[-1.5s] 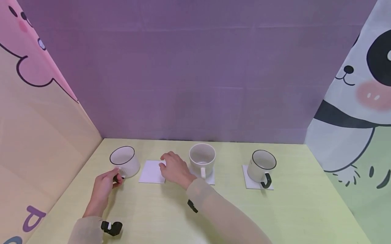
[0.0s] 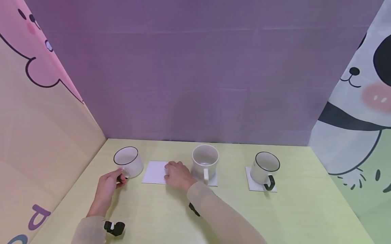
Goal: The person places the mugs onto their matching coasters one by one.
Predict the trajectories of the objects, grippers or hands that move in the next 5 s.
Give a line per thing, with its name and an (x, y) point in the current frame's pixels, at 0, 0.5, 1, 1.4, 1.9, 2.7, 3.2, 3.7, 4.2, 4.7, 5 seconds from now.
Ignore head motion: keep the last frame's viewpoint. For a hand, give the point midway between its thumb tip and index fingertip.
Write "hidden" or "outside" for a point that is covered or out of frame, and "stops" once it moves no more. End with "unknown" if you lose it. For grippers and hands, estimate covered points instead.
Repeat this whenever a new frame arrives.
white mug with black rim and handle: (128, 162) (129, 162) (129, 162) (129, 161) (126, 157) (135, 157) (139, 158) (146, 159) (150, 159) (154, 161) (154, 161)
left hand: (121, 171) (121, 171) (122, 170) (122, 169) (119, 167) (126, 167) (131, 168) (138, 168) (141, 169) (145, 170) (146, 170)

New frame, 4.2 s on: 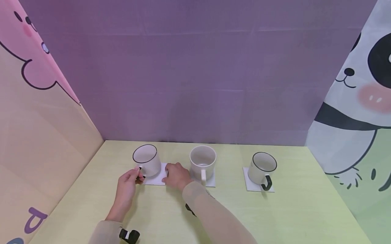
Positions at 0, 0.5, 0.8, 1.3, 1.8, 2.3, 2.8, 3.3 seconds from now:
right hand: (161, 174) (160, 175) (160, 174) (160, 175) (161, 178) (161, 178) (163, 179) (173, 184)

